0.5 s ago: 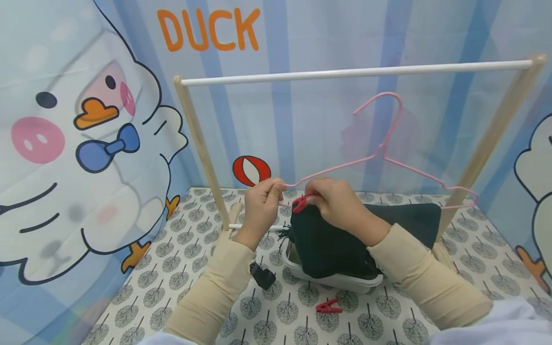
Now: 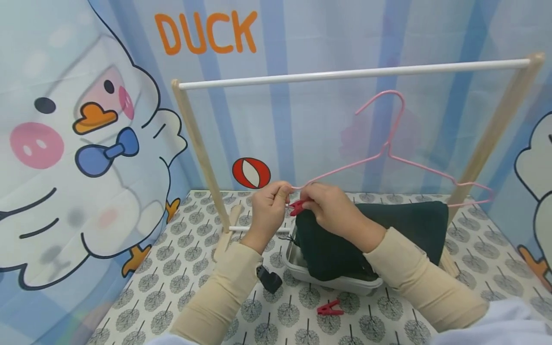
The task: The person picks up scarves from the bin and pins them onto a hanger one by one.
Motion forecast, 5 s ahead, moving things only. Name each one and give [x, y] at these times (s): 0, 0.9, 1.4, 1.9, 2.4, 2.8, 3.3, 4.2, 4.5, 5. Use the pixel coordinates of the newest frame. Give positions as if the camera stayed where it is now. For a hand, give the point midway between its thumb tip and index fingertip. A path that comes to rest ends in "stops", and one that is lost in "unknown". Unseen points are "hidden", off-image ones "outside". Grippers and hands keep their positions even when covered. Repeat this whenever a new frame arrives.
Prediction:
pink wire hanger: [386, 154] [382, 156] [378, 154] [378, 153] [379, 154] [379, 154] [377, 153] [372, 153] [374, 153] [377, 155]
red clothespin: [329, 309] [329, 309] [329, 309] [329, 309] [330, 309] [330, 309] [338, 309] [402, 267] [438, 221] [445, 206]
right hand: [299, 202] [314, 207] [325, 281] [329, 296] [333, 300] [333, 301] [337, 300] [391, 262] [429, 217] [438, 200]

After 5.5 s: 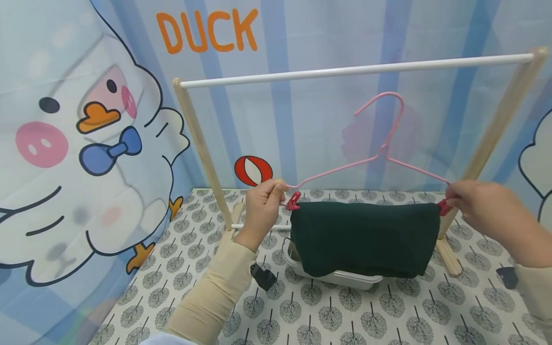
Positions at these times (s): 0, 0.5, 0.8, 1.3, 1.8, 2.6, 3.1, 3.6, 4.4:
pink wire hanger: [383, 156] [378, 152] [374, 151] [372, 152] [368, 150] [363, 162] [362, 164] [369, 156] hidden
dark green scarf: [364, 239] [363, 237] [361, 237] [361, 238] [362, 238] [362, 249] [361, 251] [361, 246] hidden
red clothespin: [445, 206] [443, 204] [439, 196] [443, 201] [445, 200] [444, 216] [444, 219] [447, 216] hidden
left hand: [287, 186] [283, 186] [282, 186] [281, 186] [279, 185] [277, 193] [279, 192] [253, 173] unknown
right hand: [436, 200] [430, 198] [426, 197] [434, 191] [453, 172] [434, 196] [433, 197] [439, 195] unknown

